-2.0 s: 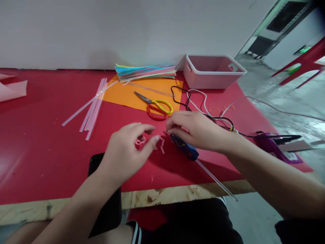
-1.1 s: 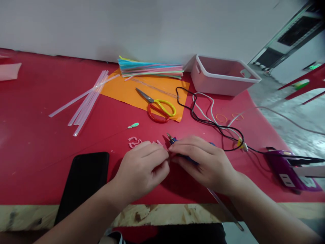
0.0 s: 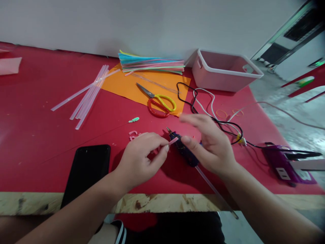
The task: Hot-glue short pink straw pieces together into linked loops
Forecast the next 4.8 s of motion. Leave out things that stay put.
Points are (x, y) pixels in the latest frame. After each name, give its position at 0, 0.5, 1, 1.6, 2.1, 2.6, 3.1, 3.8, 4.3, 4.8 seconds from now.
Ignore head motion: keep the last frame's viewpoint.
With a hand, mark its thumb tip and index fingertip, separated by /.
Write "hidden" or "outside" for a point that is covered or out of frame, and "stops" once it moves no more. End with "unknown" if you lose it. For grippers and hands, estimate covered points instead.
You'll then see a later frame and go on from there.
blue hot glue gun: (186, 150) (186, 150) (186, 150) (186, 150) (186, 150) (186, 150) (186, 150) (186, 150) (186, 150) (212, 130)
short pink straw piece: (173, 141) (173, 144) (170, 147) (170, 148) (170, 149) (173, 147) (173, 143) (172, 147) (160, 129) (157, 125)
left hand: (166, 146)/(169, 150) (168, 149)/(170, 154) (164, 151)/(165, 159) (166, 152)/(165, 159) (166, 155)/(163, 162) (167, 153)/(164, 160) (168, 148)/(164, 153) (166, 153)/(165, 161) (160, 135)/(159, 142) (158, 130)/(157, 134)
right hand: (181, 137)/(180, 120) (174, 146)/(171, 145) (173, 149)/(172, 149) (172, 148)/(171, 147) (176, 150)/(173, 150) (176, 148)/(178, 150) (177, 144)/(179, 148) (175, 148)/(179, 155) (202, 155)/(185, 141) (203, 135)/(201, 128)

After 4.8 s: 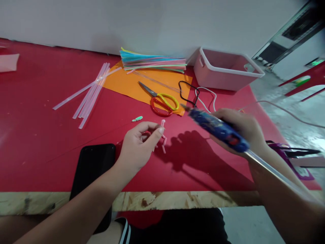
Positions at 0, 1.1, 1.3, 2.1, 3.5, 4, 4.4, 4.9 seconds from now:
blue hot glue gun: (218, 129) (208, 141) (208, 141) (207, 142) (205, 144) stops
short pink straw piece: (162, 124) (173, 133) (173, 133) (173, 133) (171, 133) stops
left hand: (163, 129)/(162, 133) (173, 141)/(172, 148) (173, 141)/(172, 148) (172, 141)/(171, 148) (171, 140)/(168, 149) (170, 140)/(167, 148) stops
right hand: (208, 134)/(205, 127) (197, 146)/(196, 143) (198, 146)/(196, 143) (197, 149)/(194, 141) (195, 147)/(193, 140) stops

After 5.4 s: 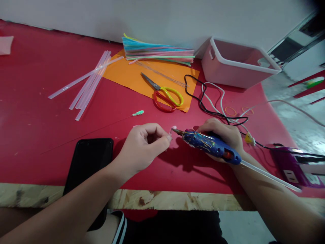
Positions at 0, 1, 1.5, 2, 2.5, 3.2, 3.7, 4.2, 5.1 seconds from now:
blue hot glue gun: (210, 145) (211, 145) (212, 145) (215, 146) (210, 147) (209, 147) (209, 148) (211, 142) (191, 136)
short pink straw piece: (172, 129) (173, 130) (173, 129) (174, 129) (174, 128) (174, 130) (173, 131) (173, 131) (179, 143)
left hand: (170, 137)/(166, 146) (168, 139)/(165, 145) (169, 139)/(166, 145) (174, 135)/(170, 144) (174, 136)/(171, 143) (173, 138)/(170, 146) (171, 140)/(168, 148) (171, 139)/(168, 146) (172, 146)/(170, 151)
right hand: (199, 145)/(196, 136) (200, 145)/(198, 136) (200, 144)/(199, 137) (199, 145)/(200, 138) (197, 144)/(196, 139) (199, 141)/(196, 137) (202, 138)/(198, 136) (202, 135)/(201, 132) (185, 145)/(186, 145)

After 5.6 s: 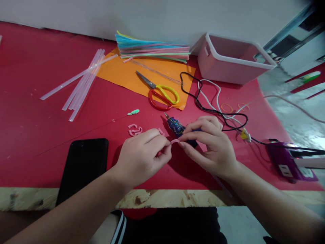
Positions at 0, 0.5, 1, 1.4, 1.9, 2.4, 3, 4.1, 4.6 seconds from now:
blue hot glue gun: (185, 134) (185, 134) (185, 134) (184, 134) (226, 142) (210, 151) (210, 151) (212, 146) (212, 146)
short pink straw piece: (175, 141) (180, 142) (175, 130) (159, 114) (164, 119) (172, 126) (173, 125) (172, 128) (172, 128)
left hand: (167, 145)/(166, 149) (179, 149)/(178, 149) (175, 139)/(171, 140) (159, 123)/(158, 125) (157, 127)/(160, 129) (166, 135)/(168, 138) stops
right hand: (180, 142)/(179, 142) (187, 139)/(185, 138) (197, 133)/(187, 117) (201, 136)/(188, 126) (202, 142)/(204, 137) (195, 151)/(195, 142) (196, 150)/(195, 142) (198, 144)/(198, 138) (197, 145)/(197, 137)

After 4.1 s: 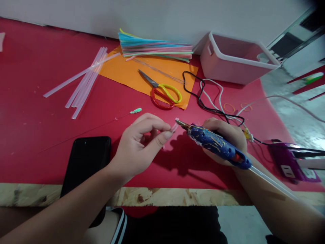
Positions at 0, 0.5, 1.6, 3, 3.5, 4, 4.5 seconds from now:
right hand: (200, 143)/(201, 137) (200, 144)/(200, 136) (199, 150)/(199, 142) (200, 147)/(199, 140) (200, 146)/(200, 140) stops

